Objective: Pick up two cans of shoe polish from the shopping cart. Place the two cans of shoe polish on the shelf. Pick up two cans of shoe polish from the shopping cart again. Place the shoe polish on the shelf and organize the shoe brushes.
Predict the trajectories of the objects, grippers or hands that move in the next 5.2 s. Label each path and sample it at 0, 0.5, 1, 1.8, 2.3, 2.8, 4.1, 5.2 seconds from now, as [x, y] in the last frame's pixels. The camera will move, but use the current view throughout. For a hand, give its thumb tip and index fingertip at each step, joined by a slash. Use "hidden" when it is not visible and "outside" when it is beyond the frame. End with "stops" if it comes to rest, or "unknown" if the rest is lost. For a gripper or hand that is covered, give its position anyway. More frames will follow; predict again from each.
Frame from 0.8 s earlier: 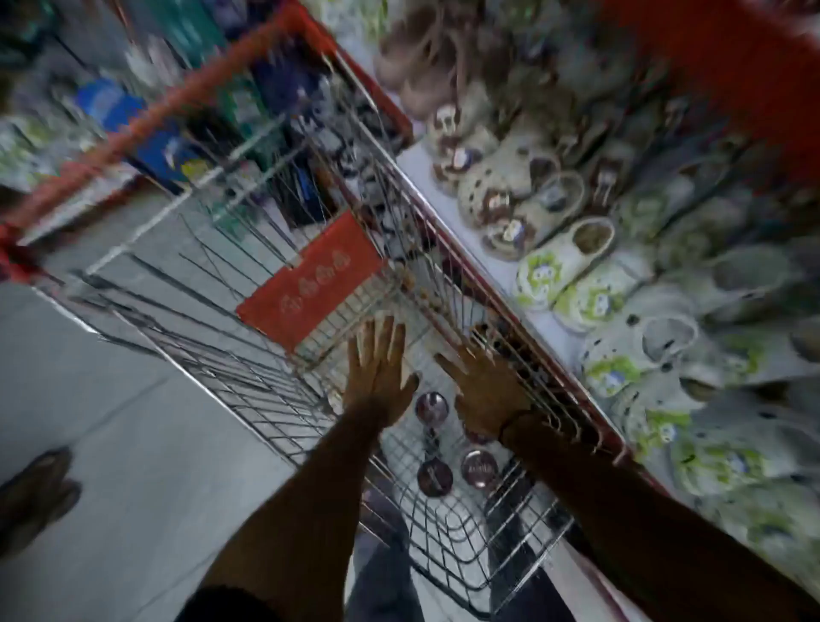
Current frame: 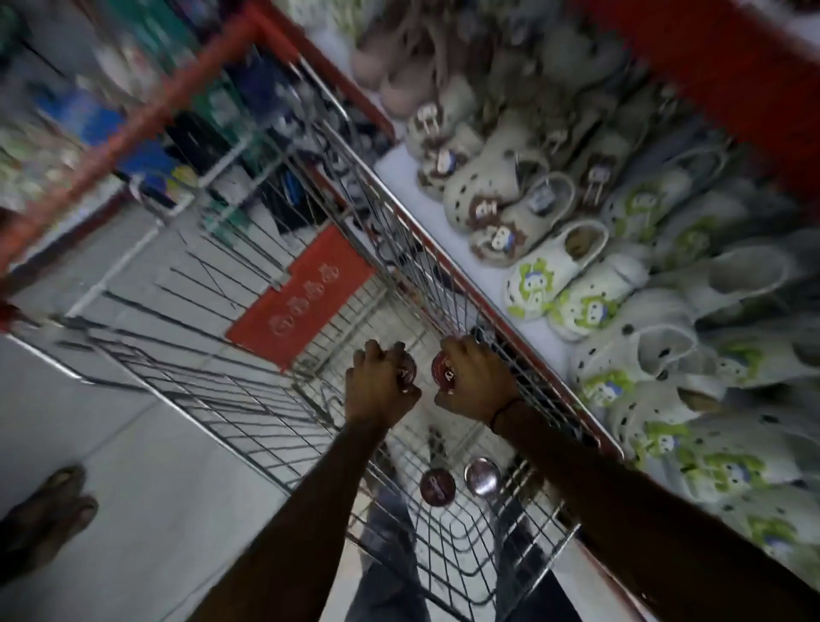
round dark red shoe polish tin: [402, 371] [508, 95] outside outside stops
round dark red shoe polish tin: [446, 371] outside outside outside stops
round dark red shoe polish tin: [438, 486] [438, 486] [438, 486] [438, 486] [438, 486] hidden outside outside
round dark red shoe polish tin: [482, 476] [482, 476] [482, 476] [482, 476] [482, 476] hidden outside outside
left hand: [411, 392]/[401, 351] [582, 201]/outside outside outside [440, 440]/[432, 416] [450, 488]/[441, 452] outside outside
right hand: [441, 400]/[446, 346] [699, 237]/outside outside outside [462, 445]/[458, 414] [472, 465]/[464, 438] outside outside

